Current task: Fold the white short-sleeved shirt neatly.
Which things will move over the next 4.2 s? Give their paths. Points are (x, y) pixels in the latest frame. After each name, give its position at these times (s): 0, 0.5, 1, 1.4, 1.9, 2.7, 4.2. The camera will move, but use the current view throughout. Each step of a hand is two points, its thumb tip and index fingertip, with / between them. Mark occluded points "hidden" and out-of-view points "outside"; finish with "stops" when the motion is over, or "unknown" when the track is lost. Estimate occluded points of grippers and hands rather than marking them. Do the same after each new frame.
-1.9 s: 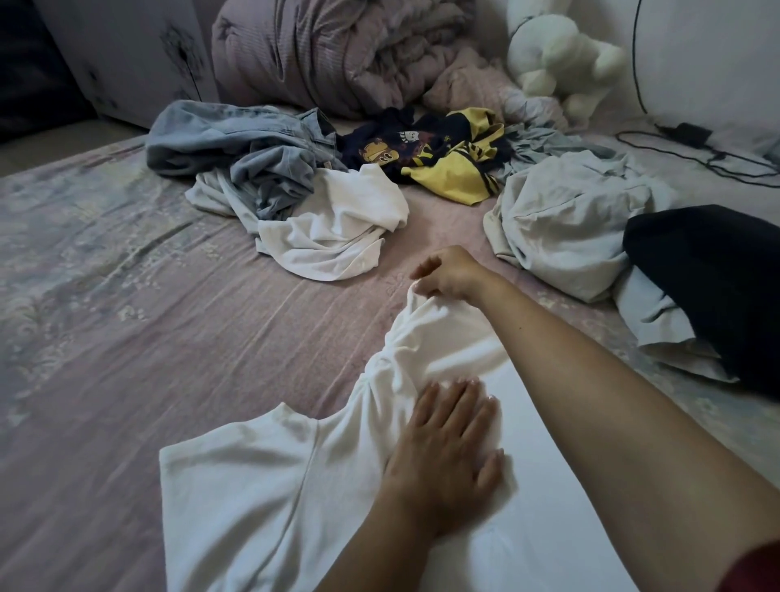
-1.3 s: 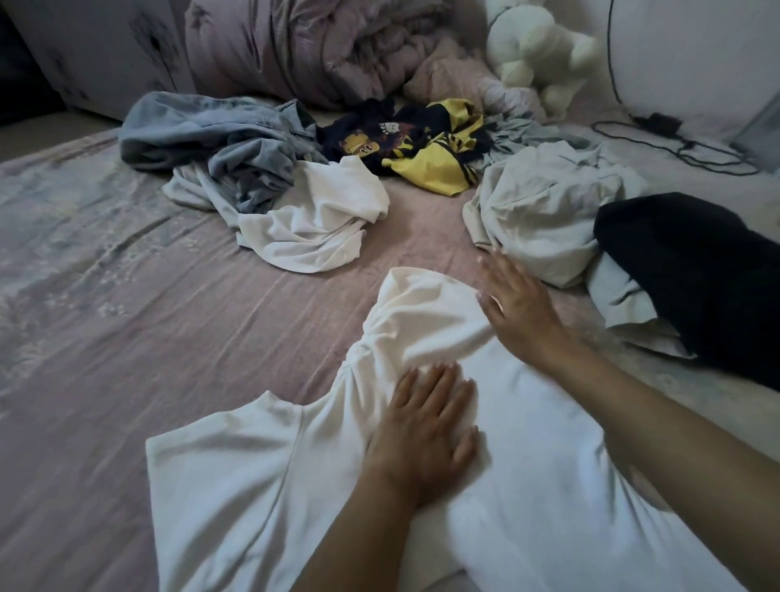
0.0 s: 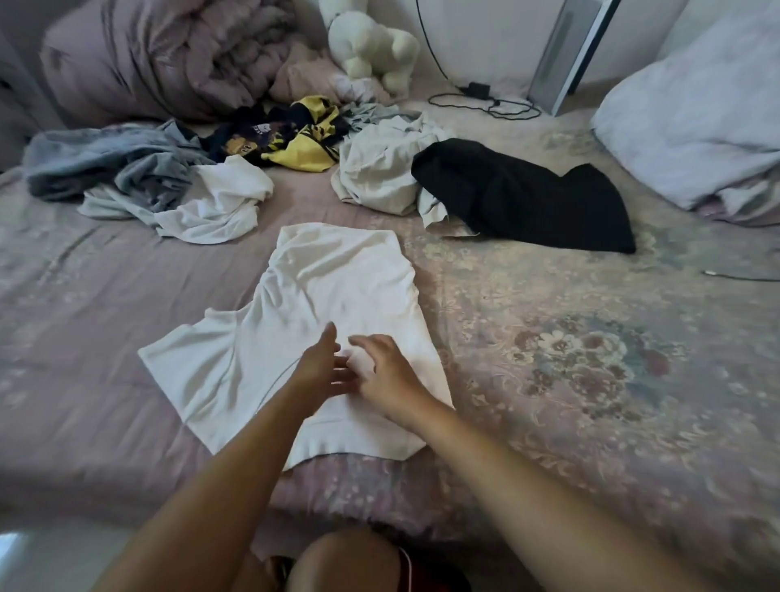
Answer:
white short-sleeved shirt: (317, 336) (312, 340) (310, 339) (317, 338) (311, 337) (334, 348) (337, 329)
left hand: (339, 327)/(352, 351) (333, 349)/(328, 328) (335, 373)/(336, 333) (193, 363)/(159, 335) (178, 327)/(180, 336) (268, 429)/(271, 373) (286, 269)/(262, 289)
right hand: (361, 373)/(348, 340) (415, 414)/(417, 372) (392, 440)/(392, 388) (260, 408)/(256, 366) (265, 369)/(265, 349) (317, 350)/(312, 332) (371, 263)/(376, 271)

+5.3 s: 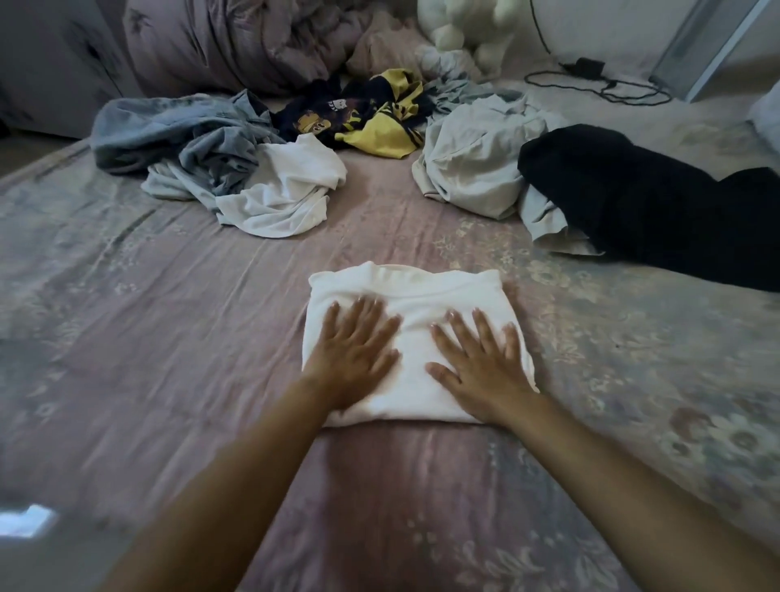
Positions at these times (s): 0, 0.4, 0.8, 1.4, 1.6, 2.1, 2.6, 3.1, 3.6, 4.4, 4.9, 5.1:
white short-sleeved shirt: (417, 344) (411, 343) (411, 361) (401, 431) (402, 425) (438, 380) (446, 382) (440, 382) (437, 367) (178, 320) (14, 297) (49, 340)
left hand: (391, 350)/(395, 308) (356, 434)/(347, 362) (327, 457)/(326, 439) (306, 574)/(329, 462) (324, 507)/(330, 445) (379, 309)/(369, 272) (411, 293)/(396, 269) (451, 381)/(461, 338) (397, 412)/(422, 362) (52, 329)/(126, 291) outside outside
right hand: (429, 361)/(435, 318) (380, 406)/(389, 341) (380, 437)/(346, 407) (394, 588)/(332, 520) (362, 559)/(341, 504) (504, 371)/(495, 380) (515, 375)/(525, 353) (465, 429)/(471, 360) (418, 434)/(457, 364) (226, 338)/(231, 325) outside/(10, 318) outside/(23, 385)

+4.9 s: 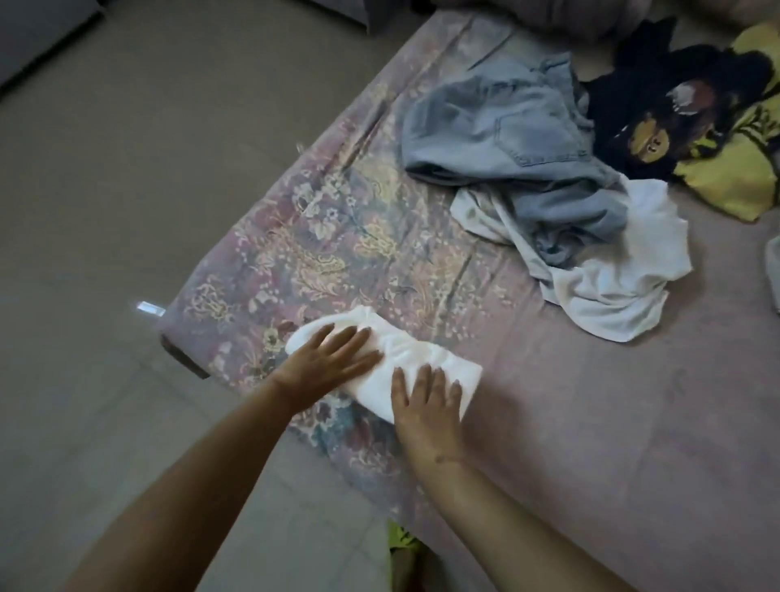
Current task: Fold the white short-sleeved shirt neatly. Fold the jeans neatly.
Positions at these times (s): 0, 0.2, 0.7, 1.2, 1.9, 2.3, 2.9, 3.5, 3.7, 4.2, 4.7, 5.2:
white short-sleeved shirt: (388, 364) (386, 380) (391, 395) (375, 381) (375, 381) (375, 381) hidden hidden hidden hidden hidden hidden
light blue jeans: (518, 144) (518, 144) (518, 144) (518, 144) (529, 144) (690, 90) hidden hidden hidden hidden hidden hidden
left hand: (347, 363)/(368, 357) (347, 414)/(375, 381) (436, 352)/(425, 333) (515, 344)/(504, 310) (515, 344)/(506, 307) (693, 220)/(654, 135) unknown
right hand: (425, 421)/(415, 413) (409, 506)/(409, 455) (481, 398)/(459, 376) (592, 244)/(586, 217) (622, 123)/(616, 128) outside unknown

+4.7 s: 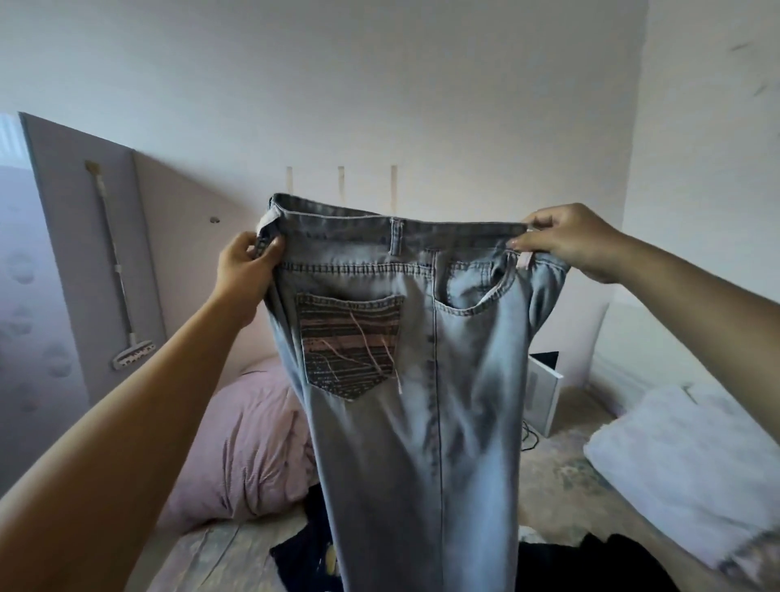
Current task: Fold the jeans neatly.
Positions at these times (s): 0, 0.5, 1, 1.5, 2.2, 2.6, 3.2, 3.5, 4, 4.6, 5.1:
light blue jeans: (414, 403) (424, 412) (426, 442) (431, 463) (430, 462) (413, 440) (392, 453) (408, 425) (442, 396) (457, 357) (490, 359)
left hand: (281, 236)/(272, 245) (365, 268)/(364, 282) (432, 337)/(400, 320) (378, 300)/(382, 304) (391, 256)/(395, 272) (356, 205)/(370, 219) (261, 238)/(266, 255) (246, 225)/(253, 243) (260, 219)/(267, 232) (322, 181)/(293, 154) (356, 244)/(348, 217)
right hand: (507, 247)/(510, 243) (443, 256)/(452, 252) (424, 283)/(429, 284) (439, 363)/(450, 380) (481, 398)/(490, 377) (456, 395)/(436, 410) (498, 340)/(487, 340) (527, 283)/(520, 280) (547, 213)/(541, 214) (595, 133)/(593, 161) (616, 123)/(612, 132)

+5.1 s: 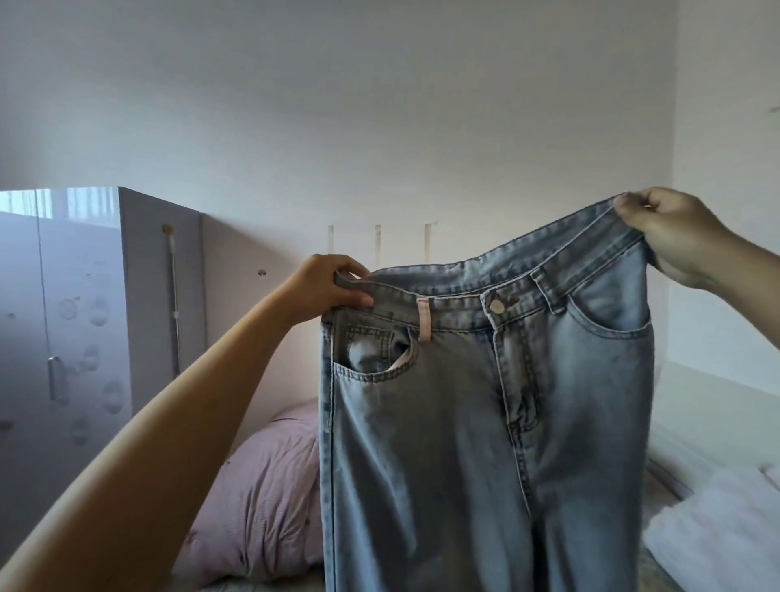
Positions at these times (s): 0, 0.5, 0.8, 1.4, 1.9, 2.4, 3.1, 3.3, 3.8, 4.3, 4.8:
light blue jeans: (494, 421) (496, 415) (501, 428) (473, 514) (477, 503) outside outside outside outside outside outside
left hand: (370, 304)/(365, 279) (371, 268)/(370, 267) (375, 276)/(372, 283) (391, 376)/(380, 388) (383, 367)/(377, 374) (390, 482)/(378, 497) outside outside outside outside outside
right hand: (612, 197)/(609, 205) (621, 221)/(615, 225) (610, 259)/(608, 267) (544, 372)/(553, 386) (552, 355)/(556, 362) (534, 488)/(534, 494) outside outside (587, 590)/outside outside outside

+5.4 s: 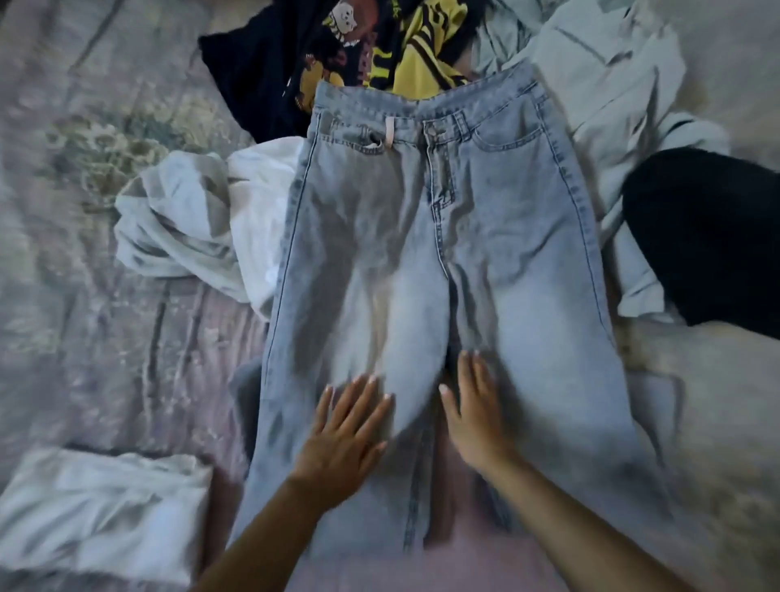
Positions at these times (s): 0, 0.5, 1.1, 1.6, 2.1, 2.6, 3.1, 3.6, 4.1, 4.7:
light blue jeans: (445, 305) (445, 305) (443, 316) (443, 359) (443, 403) (423, 417) (415, 440) (408, 471) (406, 460) (443, 308)
left hand: (382, 441)/(382, 397) (289, 551)/(253, 506) outside outside outside outside outside outside outside (269, 445)/(255, 432)
right hand: (441, 385)/(463, 353) (384, 550)/(390, 539) outside outside outside outside outside outside outside (429, 464)/(446, 447)

